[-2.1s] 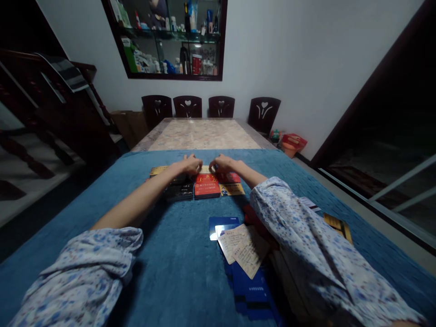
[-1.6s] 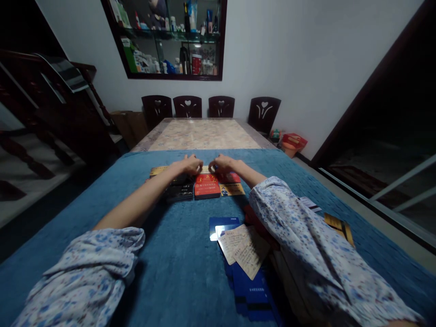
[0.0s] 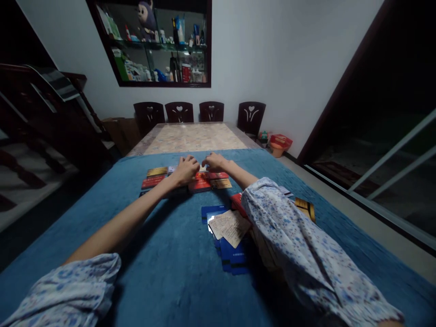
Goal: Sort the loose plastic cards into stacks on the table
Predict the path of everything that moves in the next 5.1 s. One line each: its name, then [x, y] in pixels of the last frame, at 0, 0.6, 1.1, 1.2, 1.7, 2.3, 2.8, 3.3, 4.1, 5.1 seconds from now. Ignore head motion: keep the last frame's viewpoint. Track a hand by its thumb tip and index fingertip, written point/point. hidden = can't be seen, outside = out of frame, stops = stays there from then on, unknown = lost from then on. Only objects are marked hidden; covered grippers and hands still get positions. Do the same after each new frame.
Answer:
beige plastic card: [234, 229] [234, 229] [234, 229] [236, 226] [224, 218] [223, 215] [223, 211] [223, 205] [221, 199] [214, 197]
left hand: [196, 175]/[199, 173] [218, 199]/[219, 199] [231, 229]/[227, 217] [229, 227]/[225, 216] [216, 210]/[218, 209] [218, 221]/[219, 211] [217, 212]/[217, 212] [210, 202]/[213, 206] [207, 204]/[215, 202] [201, 197]/[205, 193]
right hand: [208, 169]/[202, 168] [219, 187]/[213, 184] [229, 200]/[221, 197] [229, 203]/[222, 200] [227, 212]/[222, 210] [226, 214]/[223, 209] [229, 214]/[224, 209] [231, 205]/[224, 203] [229, 196]/[225, 197] [213, 192]/[210, 189]

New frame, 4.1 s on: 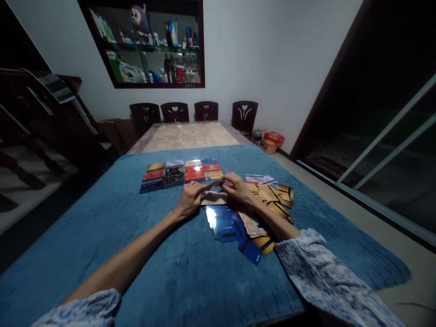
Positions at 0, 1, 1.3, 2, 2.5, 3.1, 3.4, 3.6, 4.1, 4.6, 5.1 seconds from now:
beige plastic card: [213, 185] [207, 184] [204, 185] [202, 184] [203, 183] [204, 182] [204, 181] [204, 179] [202, 173] [196, 166] [192, 159]
left hand: [202, 192]/[208, 190] [196, 186]/[200, 182] [196, 187]/[199, 186] [190, 190]/[195, 183] [193, 191]/[195, 182] [195, 190]/[196, 177] [196, 190]/[196, 176] [195, 189]/[196, 175] [193, 182]/[195, 169] [190, 173]/[192, 164] [187, 165]/[189, 160]
right hand: [220, 184]/[217, 186] [207, 181]/[204, 180] [201, 185]/[202, 183] [210, 189]/[205, 180] [215, 188]/[206, 179] [215, 187]/[207, 174] [215, 185]/[208, 174] [215, 184]/[208, 172] [212, 178]/[206, 168] [207, 170]/[202, 162] [203, 164]/[200, 160]

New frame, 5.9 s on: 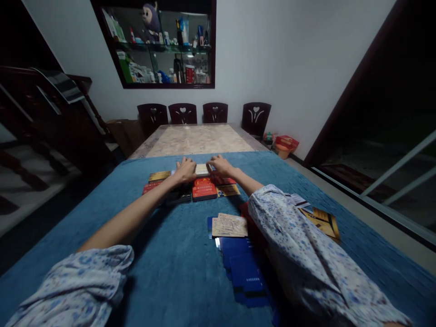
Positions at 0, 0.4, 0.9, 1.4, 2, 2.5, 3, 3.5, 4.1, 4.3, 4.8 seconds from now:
left hand: [195, 175]/[195, 171] [195, 175]/[196, 173] [192, 177]/[194, 176] [195, 178]/[194, 177] [196, 176]/[196, 177] [195, 176]/[200, 176] [194, 176]/[200, 174] [194, 177]/[199, 175] [198, 172]/[200, 170] [196, 170]/[199, 172] [201, 185]/[203, 186]
right hand: [211, 174]/[209, 170] [211, 174]/[209, 171] [210, 174]/[208, 173] [212, 175]/[208, 174] [212, 175]/[206, 174] [211, 175]/[205, 172] [210, 175]/[204, 172] [211, 175]/[206, 173] [211, 173]/[206, 170] [214, 171]/[210, 172] [220, 176]/[216, 178]

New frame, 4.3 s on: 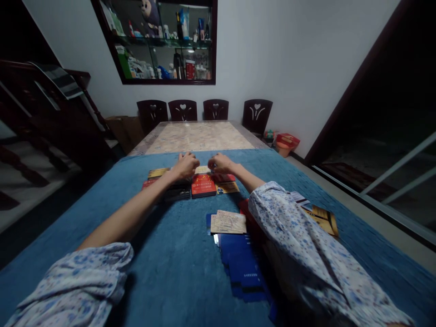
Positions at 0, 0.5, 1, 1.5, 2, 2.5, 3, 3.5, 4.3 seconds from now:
left hand: [195, 167]/[198, 169] [200, 182]/[202, 182] [207, 200]/[211, 202] [221, 223]/[229, 216] [220, 232]/[223, 218] [222, 232]/[217, 223] [223, 243]/[219, 232] [219, 232]/[231, 220] [218, 226]/[224, 215]
right hand: [213, 168]/[209, 169] [219, 173]/[215, 175] [231, 190]/[227, 193] [234, 206]/[229, 206] [234, 213]/[231, 211] [236, 222]/[232, 219] [232, 213]/[229, 212] [230, 212]/[218, 206] [233, 236]/[225, 214]

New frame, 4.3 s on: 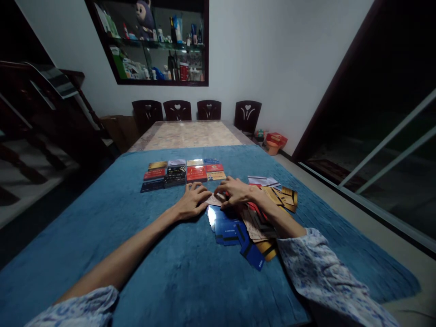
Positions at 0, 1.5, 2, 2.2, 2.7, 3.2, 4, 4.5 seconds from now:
beige plastic card: [214, 199] [212, 198] [211, 190] [211, 189] [211, 187] stops
left hand: [208, 204]/[213, 197] [204, 198]/[207, 200] [198, 191]/[206, 187] [198, 192]/[206, 187] [196, 193]/[204, 185] [197, 193]/[205, 182] stops
right hand: [219, 210]/[214, 196] [222, 196]/[216, 197] [219, 187]/[214, 184] [219, 187]/[214, 184] [220, 188]/[213, 182] [221, 189]/[212, 180] stops

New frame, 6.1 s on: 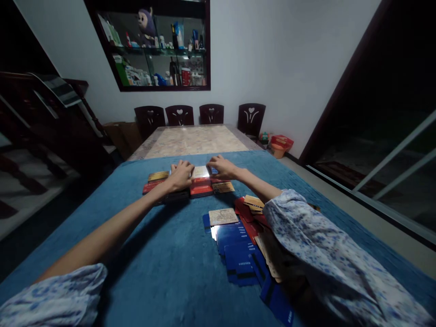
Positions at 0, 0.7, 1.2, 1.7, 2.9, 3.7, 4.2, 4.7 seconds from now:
right hand: [210, 177]/[209, 173] [208, 173]/[204, 170] [207, 174]/[204, 172] [207, 174]/[203, 173] [209, 170]/[205, 171] [216, 182]/[216, 184] [231, 202]/[228, 204] [233, 224]/[227, 217]

